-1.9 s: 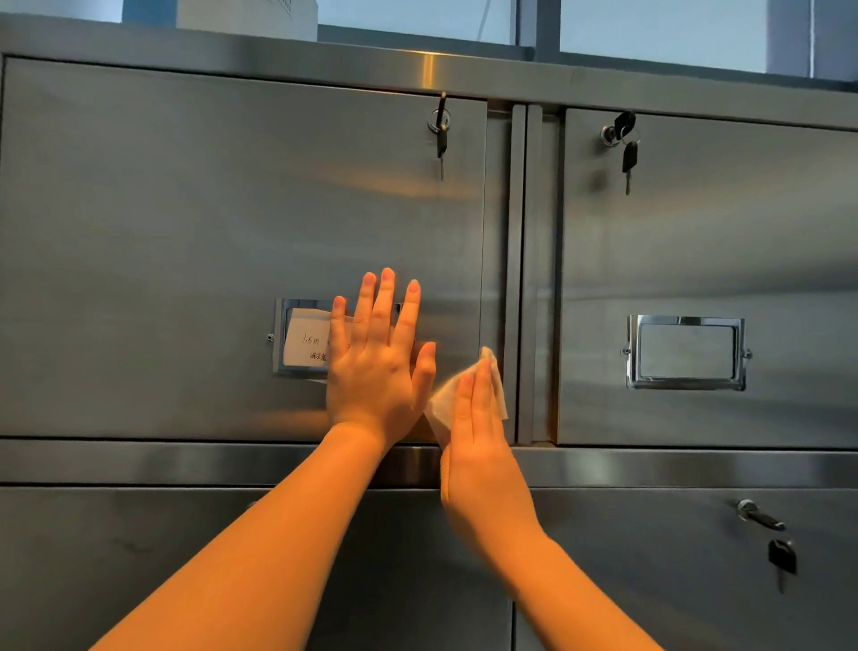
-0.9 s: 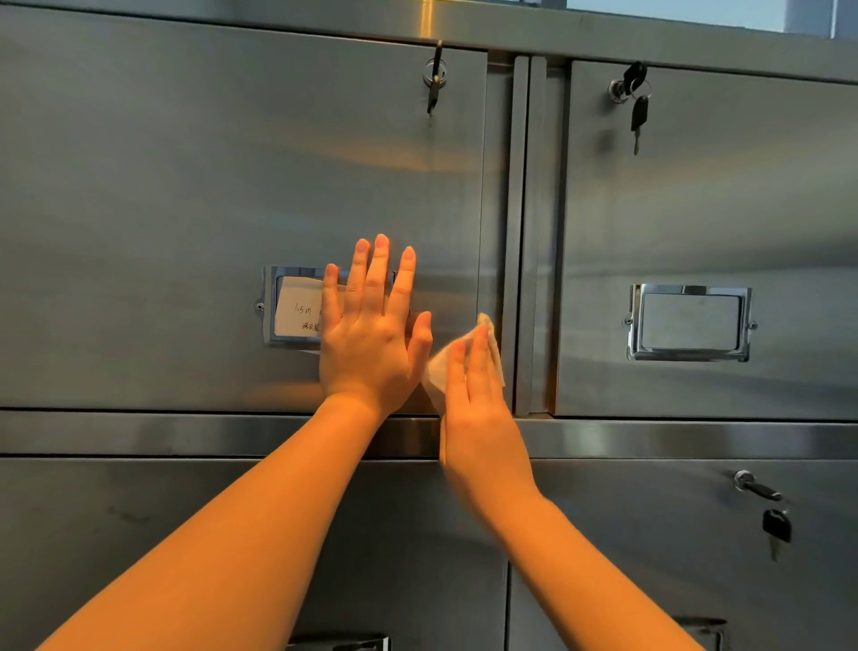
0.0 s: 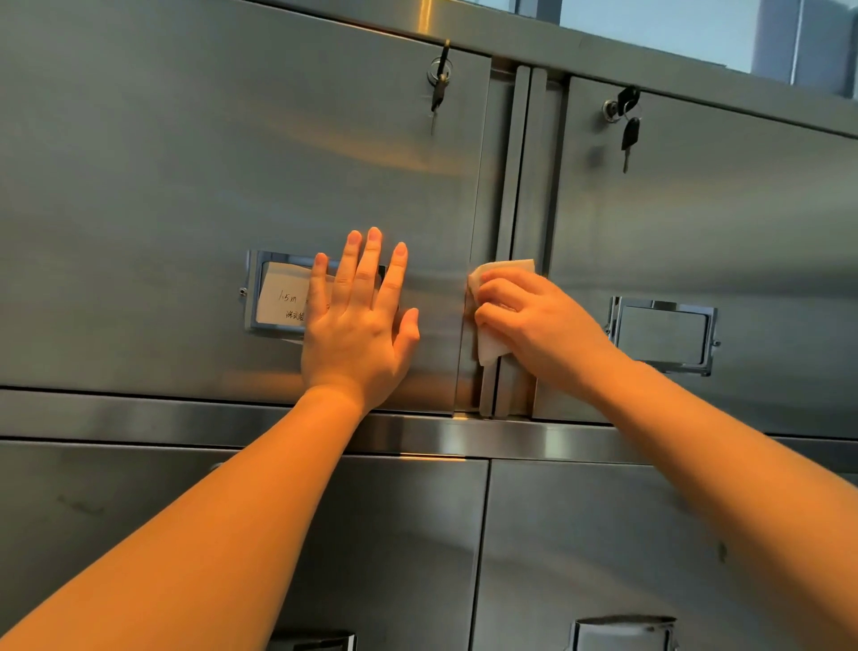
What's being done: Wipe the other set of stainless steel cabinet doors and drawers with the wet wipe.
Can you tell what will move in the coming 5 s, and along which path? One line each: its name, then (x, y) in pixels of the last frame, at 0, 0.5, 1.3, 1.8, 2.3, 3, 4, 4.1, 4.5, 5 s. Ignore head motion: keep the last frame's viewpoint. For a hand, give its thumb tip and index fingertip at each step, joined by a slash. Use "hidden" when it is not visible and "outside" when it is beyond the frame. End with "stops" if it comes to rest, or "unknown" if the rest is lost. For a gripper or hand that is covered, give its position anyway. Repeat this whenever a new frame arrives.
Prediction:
white wet wipe: (496, 306) (501, 280) (496, 308) (507, 257) (518, 190) (524, 136) (499, 349) (496, 386) (520, 158) (567, 153)
right hand: (493, 322)/(491, 316) (491, 294)/(495, 290) (489, 320)/(487, 320) (497, 273)/(497, 278) (501, 196)/(504, 197) (512, 140)/(513, 142) (488, 362)/(488, 366) (498, 409)/(488, 408) (500, 168)/(497, 169) (561, 156)/(556, 163)

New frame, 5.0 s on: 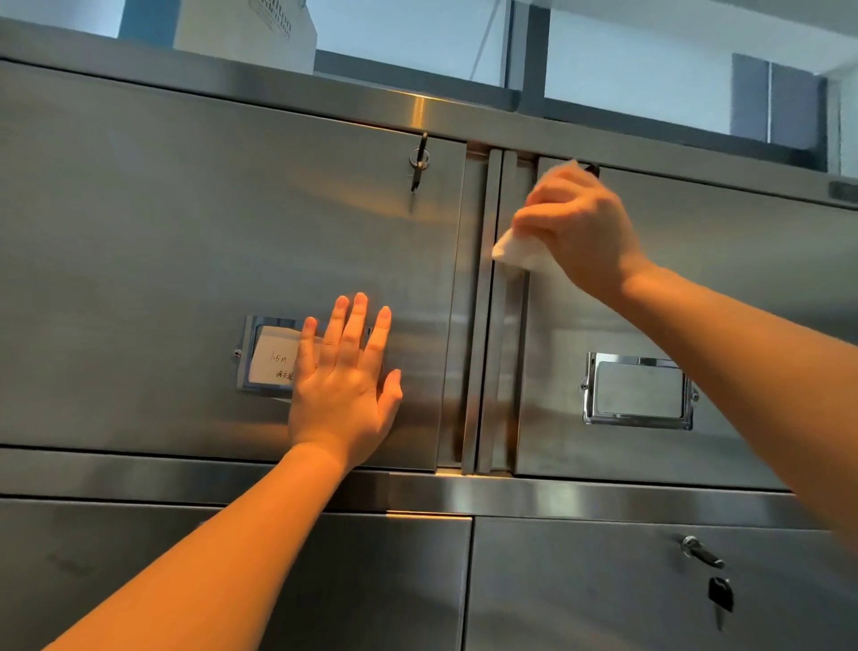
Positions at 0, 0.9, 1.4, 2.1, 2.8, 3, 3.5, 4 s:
white wet wipe: (534, 226) (524, 310) (517, 392) (525, 307) (515, 424) (524, 389) (482, 404) (482, 343)
left hand: (393, 367)/(377, 311) (451, 359)/(439, 303) stops
right hand: (528, 228)/(524, 234) (518, 349)/(513, 316) (519, 442)/(504, 392) (512, 361)/(513, 313) (523, 477)/(505, 432) (550, 423)/(531, 385) (487, 414)/(493, 392) (510, 352)/(497, 331)

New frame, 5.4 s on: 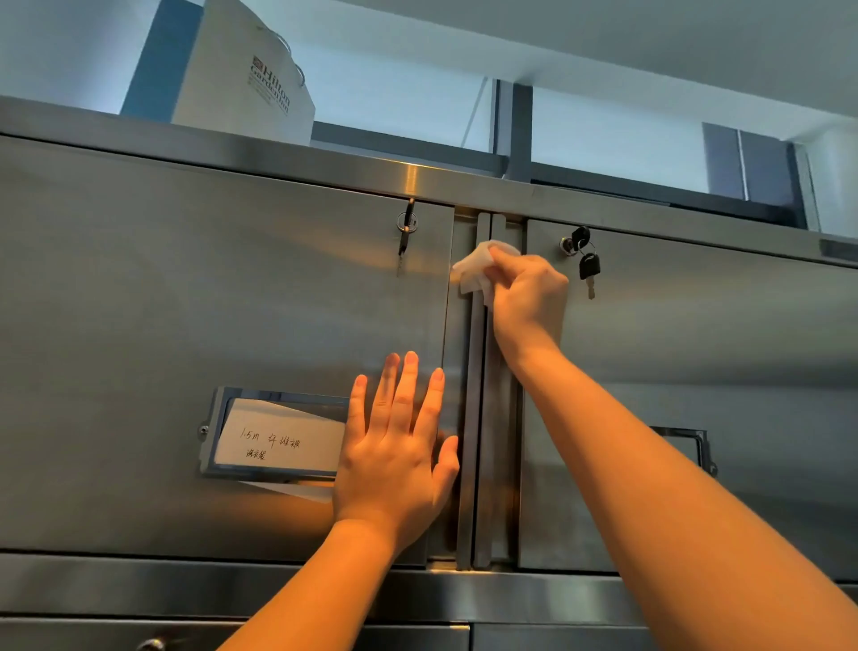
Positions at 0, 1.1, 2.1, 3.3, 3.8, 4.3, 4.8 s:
white wet wipe: (480, 268) (478, 261) (472, 499) outside outside outside outside
left hand: (447, 434)/(430, 373) (449, 431)/(430, 373) (450, 428)/(431, 368) outside outside outside outside
right hand: (490, 266)/(489, 249) (496, 261)/(482, 241) (482, 507)/(472, 487) outside outside outside outside

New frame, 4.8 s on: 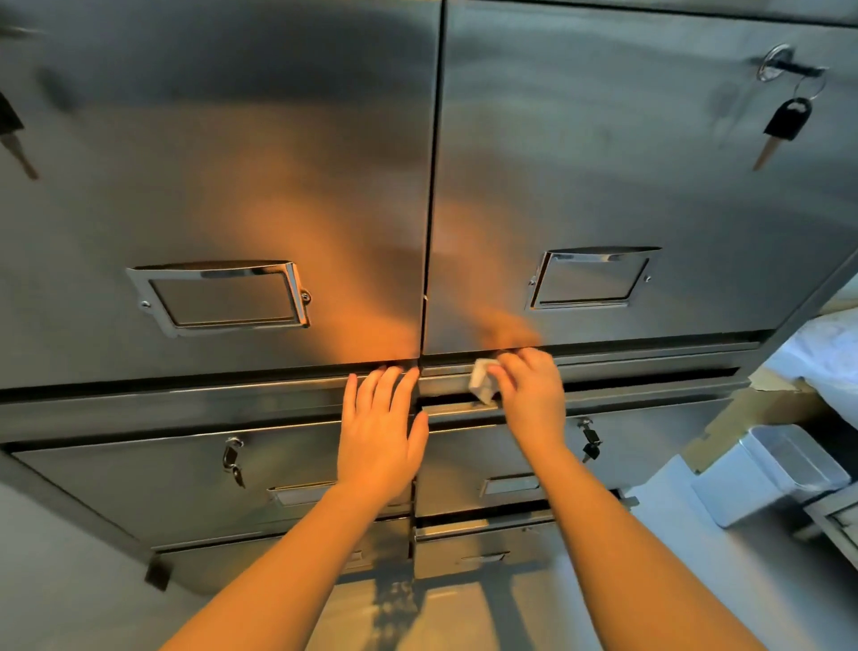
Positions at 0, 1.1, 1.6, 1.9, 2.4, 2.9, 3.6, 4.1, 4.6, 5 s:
white wet wipe: (484, 380) (661, 365) (696, 361) (553, 373) (697, 359) (587, 371) (687, 353) (737, 347) (734, 338) (729, 337)
left hand: (422, 407)/(409, 372) (536, 395)/(527, 360) (539, 399)/(526, 359) (540, 407)/(524, 363) (537, 405)/(525, 361) (541, 414)/(525, 362) stops
right hand: (495, 369)/(496, 369) (665, 356)/(664, 352) (704, 349)/(699, 347) (563, 370)/(564, 366) (708, 351)/(698, 346) (594, 368)/(596, 363) (698, 346)/(691, 340) (756, 334)/(749, 336) (734, 346)/(736, 329) (785, 314)/(729, 315)

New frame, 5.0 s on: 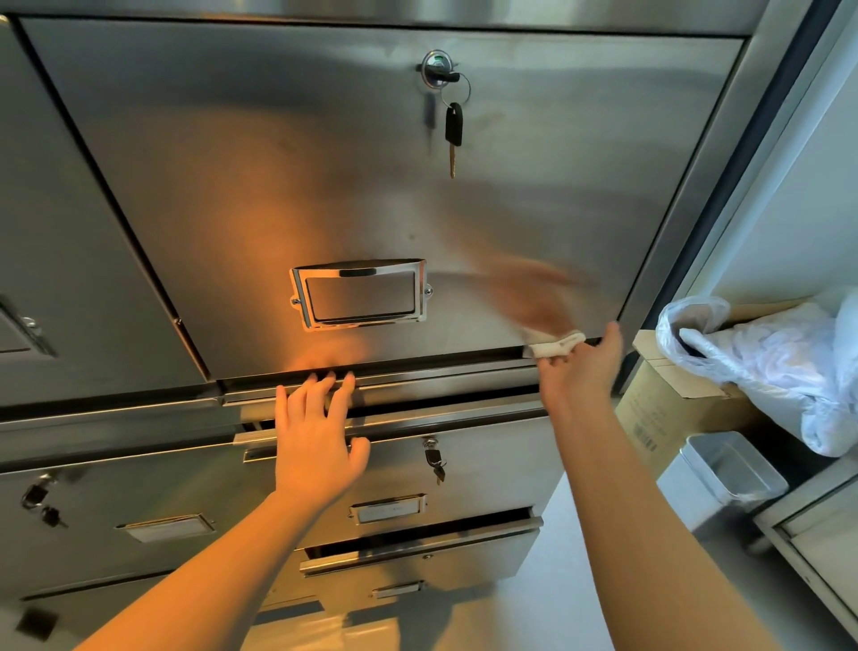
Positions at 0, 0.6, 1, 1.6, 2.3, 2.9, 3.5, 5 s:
white wet wipe: (555, 346) (512, 352) (467, 358) (420, 361) (283, 374) (216, 402) (197, 396) (81, 410)
left hand: (359, 436)/(347, 383) (359, 436)/(348, 383) (325, 445)/(320, 382) (278, 454)/(278, 391) (178, 468)/(164, 404) (130, 466)/(123, 395) (21, 480)/(21, 414) outside
right hand: (595, 320)/(561, 323) (542, 332)/(520, 330) (459, 366)/(469, 346) (402, 366)/(424, 350) (279, 377)/(291, 374) (213, 408)/(230, 389) (183, 441)/(176, 401) (103, 439)/(84, 410)

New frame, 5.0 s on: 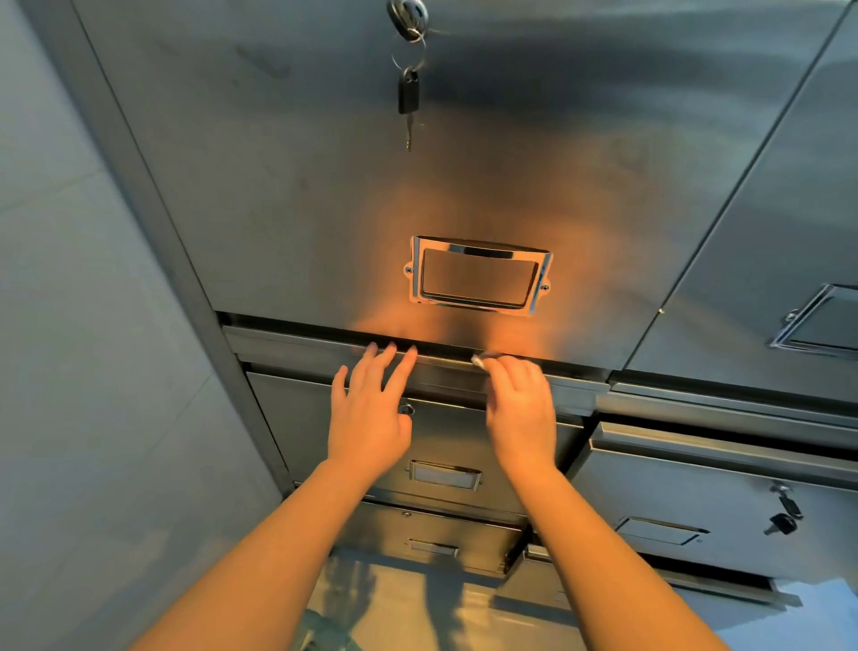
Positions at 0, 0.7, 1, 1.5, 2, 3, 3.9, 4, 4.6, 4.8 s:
white wet wipe: (484, 362) (428, 355) (443, 357) (475, 369) (353, 352) (285, 339) (250, 335) stops
left hand: (399, 410)/(408, 345) (399, 406)/(408, 343) (412, 408)/(430, 363) (469, 404)/(476, 368) (350, 387)/(351, 350) (288, 380)/(293, 343) (254, 370)/(255, 332) (262, 368)/(257, 334) (261, 370)/(259, 338) (275, 370)/(277, 340)
right hand: (498, 394)/(489, 363) (437, 383)/(434, 354) (469, 403)/(453, 369) (506, 413)/(498, 369) (508, 414)/(502, 369) (431, 405)/(414, 353) (442, 404)/(417, 350) stops

